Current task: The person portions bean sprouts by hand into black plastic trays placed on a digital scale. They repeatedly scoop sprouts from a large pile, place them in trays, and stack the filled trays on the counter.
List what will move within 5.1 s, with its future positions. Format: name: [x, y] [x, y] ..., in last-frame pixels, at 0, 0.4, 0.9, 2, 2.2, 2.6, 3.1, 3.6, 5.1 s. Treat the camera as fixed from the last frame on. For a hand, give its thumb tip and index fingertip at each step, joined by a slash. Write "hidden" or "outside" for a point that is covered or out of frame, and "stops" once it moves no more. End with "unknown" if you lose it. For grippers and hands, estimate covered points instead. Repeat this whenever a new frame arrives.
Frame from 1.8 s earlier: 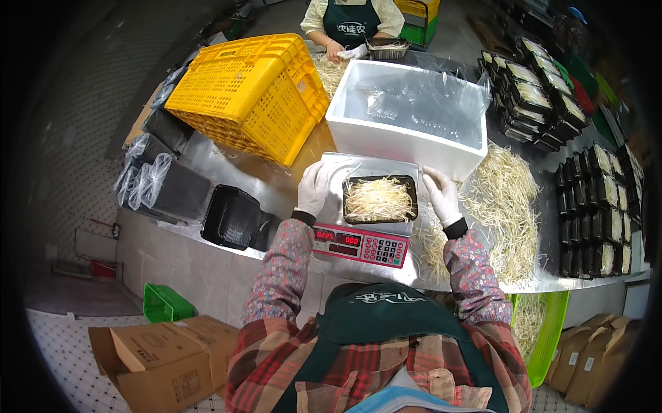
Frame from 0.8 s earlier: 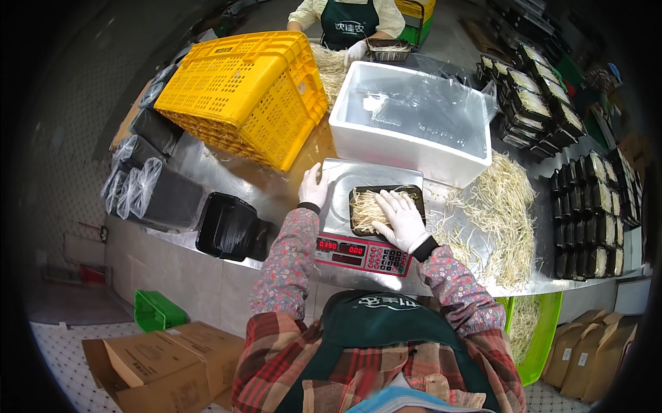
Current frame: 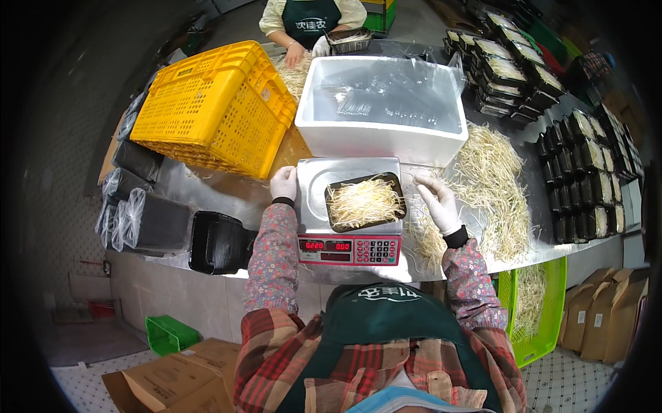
black tray of bean sprouts: [365, 201] [371, 201] [358, 189] [358, 184] [358, 184] [358, 184] [358, 184] [358, 184] [364, 182]
handful of bean sprouts: hidden hidden hidden [438, 233] [428, 237] [435, 236] [439, 240] [441, 240] [415, 182]
left hand: [294, 169]/[292, 168] [358, 202]/[352, 181] [369, 203]/[362, 173] [428, 275]/[441, 255] [426, 289]/[430, 279] [421, 288]/[422, 278] [419, 288]/[419, 280] [413, 285]/[414, 277] [336, 176]/[325, 159]
right hand: [421, 188]/[418, 178] [406, 189]/[407, 175] [352, 190]/[365, 174] [449, 240]/[453, 233] [420, 226]/[426, 226] [435, 223]/[438, 224] [446, 254]/[459, 237] [461, 248]/[464, 248] [424, 192]/[429, 182]

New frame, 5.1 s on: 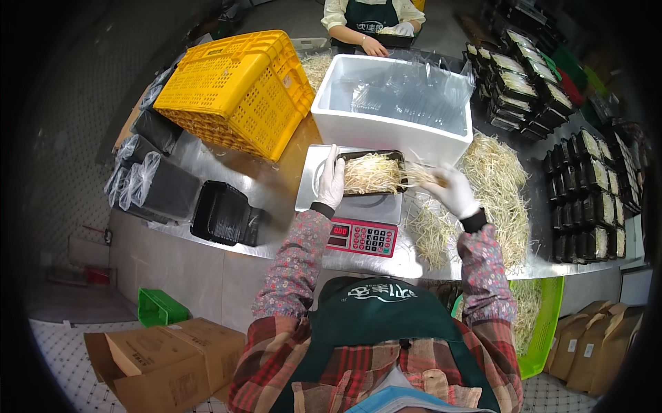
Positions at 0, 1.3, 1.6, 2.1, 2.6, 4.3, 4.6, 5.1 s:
handful of bean sprouts: [418, 176] [368, 172] [367, 179] [382, 178] hidden hidden hidden hidden
left hand: [343, 161]/[336, 145] [357, 169]/[350, 151] [361, 181]/[356, 164] [381, 190]/[373, 160] [361, 200]/[350, 153] [382, 182]/[376, 161] [374, 172]/[366, 153] [316, 177]/[315, 166]
right hand: [425, 185]/[431, 177] [361, 184]/[366, 155] [364, 193]/[364, 164] [391, 196]/[401, 180] [439, 193]/[441, 190] [378, 177]/[389, 153] [459, 125]/[474, 116] [477, 108]/[480, 109]

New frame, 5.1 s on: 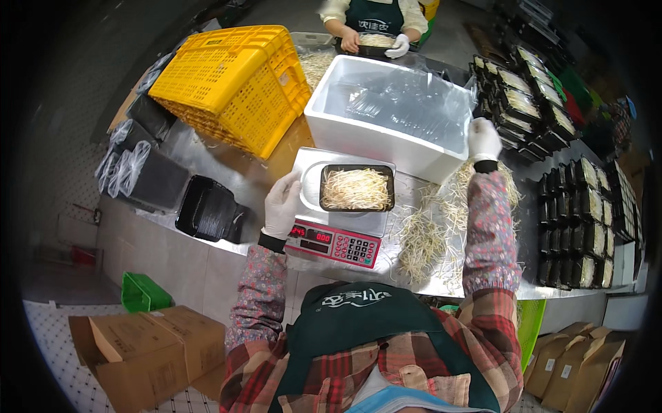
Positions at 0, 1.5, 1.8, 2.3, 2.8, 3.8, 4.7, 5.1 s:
black tray of bean sprouts: [357, 188] [358, 189] [356, 189] [357, 190] [361, 189] [356, 191] [419, 216] [602, 280]
clear plastic lid: [462, 108] [358, 187] [356, 187] [357, 189] [361, 188] [356, 190] [421, 215] [605, 281]
left hand: [298, 184]/[299, 172] [327, 170]/[329, 167] [328, 171]/[327, 166] [362, 200]/[363, 172] [338, 180]/[330, 158] [334, 207]/[330, 213] [388, 216]/[388, 218] [446, 231]/[448, 231]
right hand: [473, 123]/[476, 124] [387, 167]/[386, 169] [384, 168]/[382, 171] [384, 200]/[385, 192] [392, 202]/[391, 193] [331, 166]/[344, 170] [436, 210]/[435, 207] [588, 288]/[587, 287]

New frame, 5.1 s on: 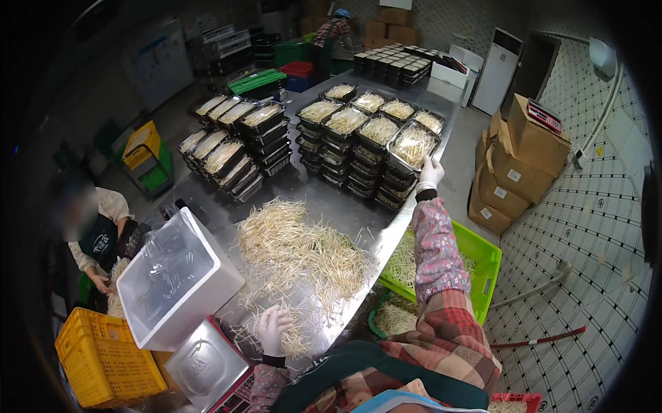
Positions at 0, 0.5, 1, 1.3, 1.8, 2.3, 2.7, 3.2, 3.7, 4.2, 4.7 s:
black tray of bean sprouts: [414, 146] [399, 148] stops
clear plastic lid: [414, 145] [399, 146] stops
black plastic tray: outside outside outside outside outside [175, 384] [194, 367] stops
left hand: [272, 312]/[275, 307] [249, 325]/[251, 319] outside outside outside [198, 396]/[192, 394] [228, 382]/[212, 374] [295, 352]/[289, 344] [288, 349]/[283, 340] [293, 351]/[279, 340] [292, 354]/[275, 345]
right hand: [422, 158]/[421, 158] [432, 159]/[425, 162] [368, 238]/[366, 235] [309, 260]/[305, 254] [206, 412]/[188, 399] [240, 344]/[230, 327] [317, 358]/[300, 336] [308, 331]/[309, 328] [298, 315]/[289, 305] [341, 272]/[340, 256] [298, 293]/[285, 280]

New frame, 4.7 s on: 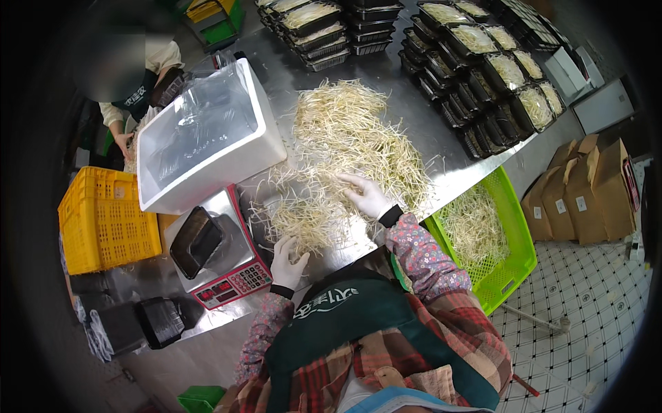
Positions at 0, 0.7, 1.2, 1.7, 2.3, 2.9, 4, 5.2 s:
bunch of bean sprouts: [307, 220] [313, 214] [326, 199] [323, 195] [319, 201] [322, 191] [314, 225] [320, 223]
left hand: [308, 255]/[295, 238] [309, 242]/[303, 215] [319, 190]/[307, 166] [298, 211]/[292, 197] [302, 262]/[294, 228] [306, 200]/[308, 179] [303, 234]/[310, 220] [303, 229]/[309, 216]
right hand: [347, 192]/[340, 171] [339, 212]/[338, 195] [344, 170]/[346, 154] [350, 165]/[345, 165] [401, 243]/[398, 232] [342, 189]/[330, 172] [376, 193]/[376, 180] [361, 192]/[362, 181]

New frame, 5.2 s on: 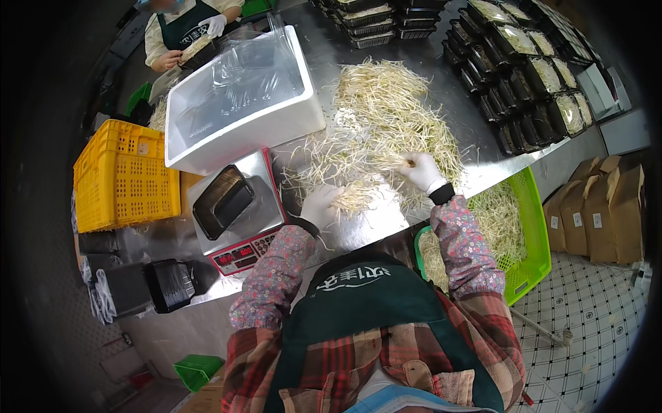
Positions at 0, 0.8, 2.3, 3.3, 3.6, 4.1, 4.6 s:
bunch of bean sprouts: [353, 197] [352, 182] [231, 211] stops
left hand: [335, 202]/[343, 189] [341, 214]/[330, 194] [199, 242]/[198, 234] [216, 259]/[215, 248] [268, 237]/[273, 225] [376, 230]/[378, 186] [383, 137]/[383, 114]
right hand: [397, 170]/[398, 160] [360, 197]/[366, 166] [315, 174]/[322, 148] [339, 178]/[338, 161] [332, 197]/[329, 180] [402, 212]/[424, 182] [412, 144]/[420, 109]

